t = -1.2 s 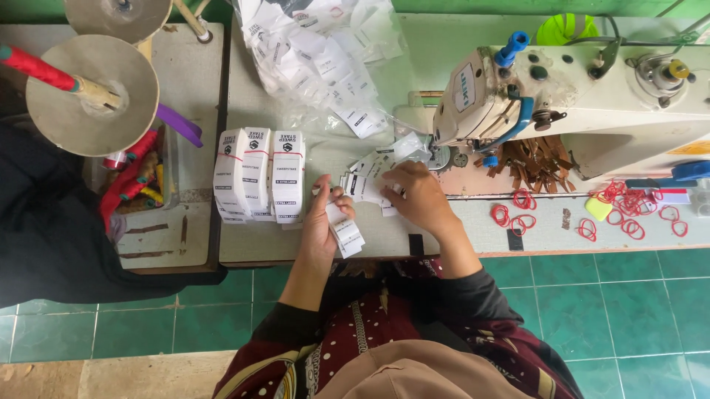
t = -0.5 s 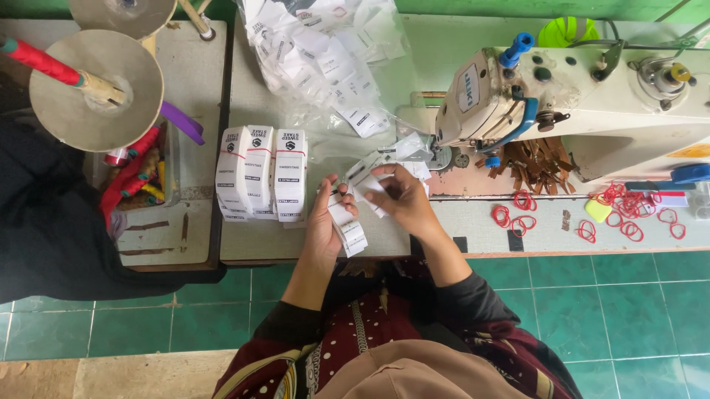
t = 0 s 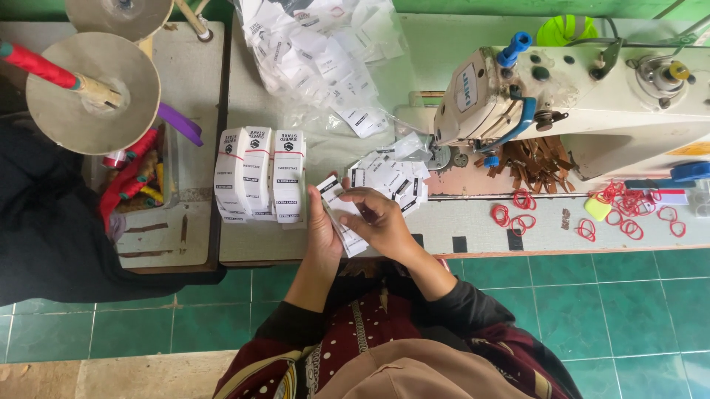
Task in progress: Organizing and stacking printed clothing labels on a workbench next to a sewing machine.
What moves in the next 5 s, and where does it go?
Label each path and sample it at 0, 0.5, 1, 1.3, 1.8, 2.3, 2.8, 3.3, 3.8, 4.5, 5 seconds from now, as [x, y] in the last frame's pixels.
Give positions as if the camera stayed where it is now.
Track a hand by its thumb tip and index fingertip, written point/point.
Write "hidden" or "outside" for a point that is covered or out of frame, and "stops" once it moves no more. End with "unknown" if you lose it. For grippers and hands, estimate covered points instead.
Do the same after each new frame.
white printed clothing label: hidden hidden [400, 198] [401, 198] [354, 216] [353, 222] [339, 221] [347, 215] hidden hidden hidden
white printed clothing label: hidden hidden hidden hidden hidden hidden hidden [372, 177] [344, 217] [340, 220] [346, 222]
left hand: [310, 189]/[332, 174] [323, 180]/[324, 170] [329, 180]/[333, 172] [329, 182]/[335, 169] [345, 185]/[348, 174] [343, 188]/[349, 185] [315, 179]/[335, 173] [324, 178]/[336, 164] [322, 180]/[330, 172] [313, 181]/[322, 171] [331, 182]/[341, 178]
right hand: [340, 219]/[340, 199] [342, 226]/[346, 209] [412, 196]/[402, 182] [405, 192]/[400, 189] [367, 205]/[362, 201] [383, 183]/[375, 169] [378, 192]/[372, 176] [368, 183]/[365, 181] [349, 204]/[343, 202] [344, 229]/[352, 214] [351, 227]/[354, 215]

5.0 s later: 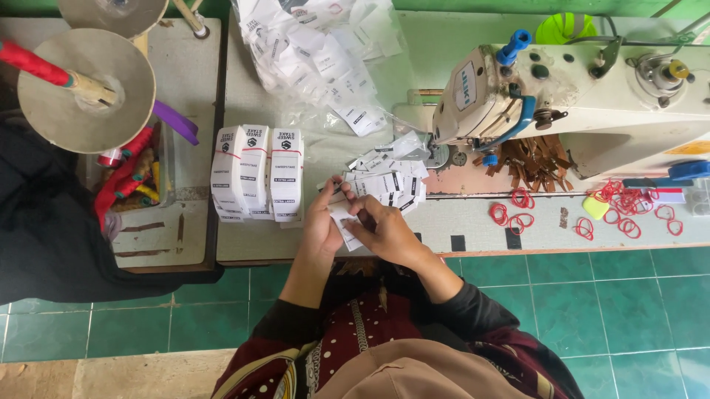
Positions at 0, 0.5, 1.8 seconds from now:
white printed clothing label: hidden [382, 190] [358, 198]
left hand: [330, 180]/[340, 177] [329, 180]/[341, 177] [349, 188]/[344, 201]
right hand: [350, 226]/[353, 213] [390, 197]/[380, 185] [375, 207]/[368, 178]

